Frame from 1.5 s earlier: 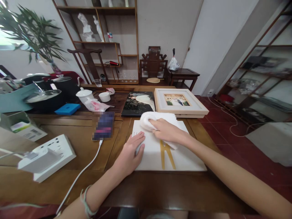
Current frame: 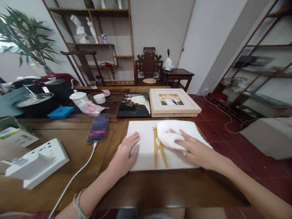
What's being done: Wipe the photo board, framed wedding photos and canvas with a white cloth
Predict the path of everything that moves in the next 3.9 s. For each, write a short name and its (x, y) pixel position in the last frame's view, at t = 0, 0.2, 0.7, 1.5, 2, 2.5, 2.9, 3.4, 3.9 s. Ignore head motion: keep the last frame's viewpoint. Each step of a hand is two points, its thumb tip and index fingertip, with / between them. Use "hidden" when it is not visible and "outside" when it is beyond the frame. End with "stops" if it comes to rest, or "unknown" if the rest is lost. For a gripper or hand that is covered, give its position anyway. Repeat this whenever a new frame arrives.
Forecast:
white fluffy cloth: (181, 135) (178, 127) (191, 161) (165, 125) (184, 147) (170, 126) (169, 146) (163, 131) (167, 161)
right hand: (183, 150)/(169, 146) (173, 139)/(164, 135) (203, 188)/(183, 185) (155, 124)/(156, 129) (188, 170)/(173, 166) (162, 133)/(157, 132) (170, 172)/(155, 168) (155, 142)/(147, 136) (157, 197)/(152, 186)

